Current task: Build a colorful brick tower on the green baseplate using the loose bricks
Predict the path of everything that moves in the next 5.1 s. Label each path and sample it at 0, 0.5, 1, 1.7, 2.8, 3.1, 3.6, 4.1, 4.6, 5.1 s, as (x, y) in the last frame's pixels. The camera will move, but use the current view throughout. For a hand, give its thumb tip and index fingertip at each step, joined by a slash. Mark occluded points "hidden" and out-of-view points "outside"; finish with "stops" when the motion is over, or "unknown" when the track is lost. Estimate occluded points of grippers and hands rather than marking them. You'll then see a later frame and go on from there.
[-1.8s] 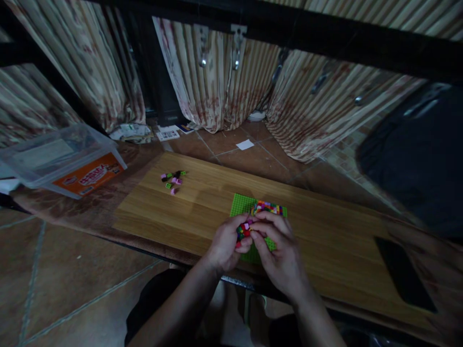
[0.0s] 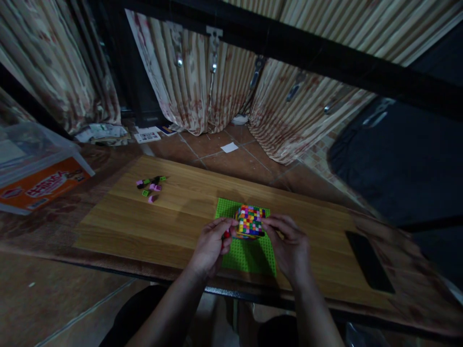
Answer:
small pink brick: hidden hidden hidden hidden (231, 229) (232, 230) (232, 232) (232, 232) (273, 214) (260, 220)
left hand: (235, 221)/(236, 224) (234, 221)/(236, 224) (234, 221)/(236, 223) (234, 220)/(236, 223) (228, 215)/(233, 231) (230, 217)/(233, 232) (232, 223)/(231, 234) (232, 223)/(232, 234) (229, 221)/(237, 224) (231, 222)/(235, 224)
right hand: (265, 225)/(260, 223) (263, 224)/(260, 221) (262, 225)/(264, 220) (263, 217)/(265, 212) (240, 235)/(230, 224) (237, 236)/(226, 229) (236, 233)/(229, 229) (237, 231)/(229, 230) (275, 217)/(270, 213) (264, 224)/(260, 223)

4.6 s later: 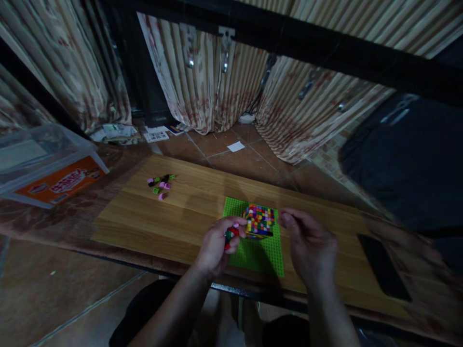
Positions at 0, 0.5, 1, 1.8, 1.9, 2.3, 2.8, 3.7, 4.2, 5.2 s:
handful of small colorful bricks: (231, 235) (232, 232) (231, 233) (230, 232) (230, 232) (231, 232) (229, 232) (230, 232) (233, 233) (242, 240)
small pink brick: (283, 214) (269, 219) (268, 219) (275, 216) (281, 215) (268, 218) (264, 216) hidden hidden hidden
left hand: (238, 220)/(245, 223) (239, 221)/(244, 222) (238, 221)/(243, 222) (238, 221)/(241, 222) (238, 221)/(241, 221) (239, 220)/(242, 221) (236, 219)/(241, 221) (238, 220)/(240, 221) (242, 220)/(247, 219) (251, 223)/(260, 221)
right hand: (284, 217)/(279, 212) (273, 223)/(269, 222) (271, 223)/(266, 221) (276, 220)/(273, 219) (281, 219)/(278, 218) (273, 223)/(265, 220) (269, 223)/(263, 215) (269, 217)/(272, 208) (282, 217)/(284, 209) (251, 235)/(248, 232)

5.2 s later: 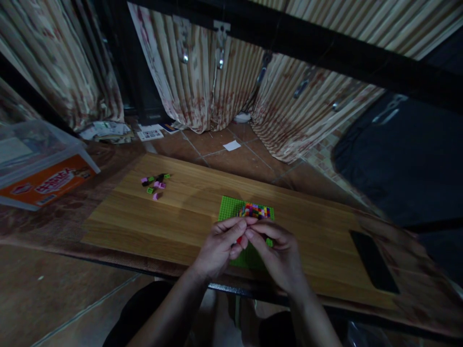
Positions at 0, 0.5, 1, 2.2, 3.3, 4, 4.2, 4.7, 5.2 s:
handful of small colorful bricks: (238, 240) (232, 235) (233, 234) (225, 231) (217, 221) (207, 224) (207, 223) (211, 225) (212, 225)
left hand: (247, 222)/(256, 220) (239, 217)/(244, 221) (240, 217)/(244, 221) (237, 216)/(237, 216) (223, 212)/(229, 208) (212, 212)/(218, 209) (211, 213)/(218, 209) (217, 213)/(222, 210) (219, 213)/(224, 211)
right hand: (248, 235)/(244, 232) (283, 222)/(281, 222) (287, 218)/(284, 217) (334, 219)/(331, 219) (335, 235)/(329, 235) (262, 219)/(258, 221) (262, 219)/(259, 220) (261, 219)/(260, 219) (259, 219)/(264, 215)

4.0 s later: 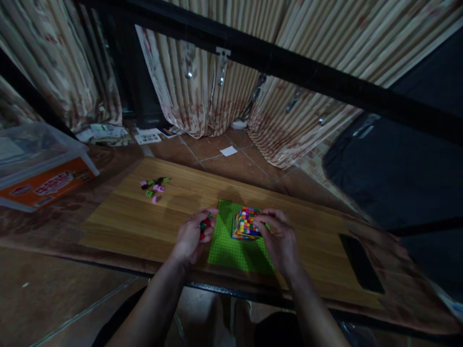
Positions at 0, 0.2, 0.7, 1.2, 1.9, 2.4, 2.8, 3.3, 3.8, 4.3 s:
handful of small colorful bricks: (205, 226) (205, 225) (209, 227) (210, 227) (225, 234) (227, 240) (222, 234) stops
small green brick: hidden hidden hidden hidden (235, 221) (239, 227) (270, 219) (262, 217) (258, 217) (253, 221)
left hand: (210, 214)/(216, 211) (210, 215)/(216, 212) (215, 215)/(220, 213) (217, 215)/(222, 213) (233, 219)/(240, 209) (239, 224)/(247, 215) (231, 216)/(240, 215) (230, 215)/(236, 216) stops
right hand: (257, 221)/(253, 223) (257, 222)/(255, 222) (256, 221)/(256, 221) (255, 221)/(260, 217) (254, 222)/(249, 216) (240, 231)/(236, 228) (271, 221)/(274, 218) (264, 222)/(261, 215) (260, 224)/(258, 218) (254, 224)/(251, 224)

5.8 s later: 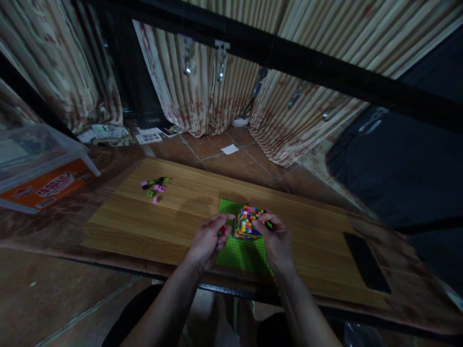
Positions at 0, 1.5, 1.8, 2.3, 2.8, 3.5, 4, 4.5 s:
handful of small colorful bricks: (221, 231) (219, 229) (220, 229) (220, 228) (222, 234) (226, 242) (219, 231) (218, 231)
small white brick: hidden hidden (231, 223) (232, 222) (233, 222) (237, 224) (261, 220) (250, 219)
left hand: (230, 215)/(233, 217) (221, 212)/(233, 205) (220, 211)/(232, 204) (218, 211)/(229, 206) (225, 211)/(230, 228) (237, 221)/(236, 234) (227, 215)/(227, 223) (226, 215)/(226, 224)
right hand: (255, 221)/(259, 222) (233, 226)/(230, 225) (233, 228)/(230, 219) (236, 226)/(232, 223) (239, 225)/(231, 219) (238, 227)/(235, 226) (262, 223)/(264, 220) (252, 221)/(252, 220)

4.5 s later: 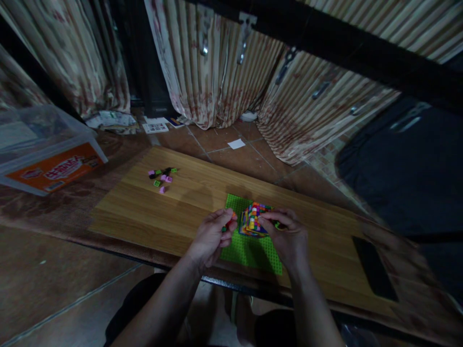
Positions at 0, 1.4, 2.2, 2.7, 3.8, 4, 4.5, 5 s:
handful of small colorful bricks: (226, 227) (234, 235) (227, 229) (226, 229) (229, 229) (229, 229) (230, 228) (230, 233)
small orange brick: (234, 217) (247, 220) (256, 216) (256, 216) (256, 216) hidden hidden hidden
left hand: (236, 210)/(234, 219) (247, 217)/(244, 227) (237, 212)/(239, 220) (238, 212)/(239, 219) (238, 213)/(241, 220) (236, 210)/(241, 219) (230, 204)/(238, 222) (233, 206)/(241, 225)
right hand: (261, 218)/(261, 218) (252, 226)/(248, 217) (259, 219)/(258, 216) (260, 219)/(257, 216) (259, 218)/(256, 218) (260, 218)/(258, 216) (243, 229)/(237, 218) (241, 229)/(234, 223)

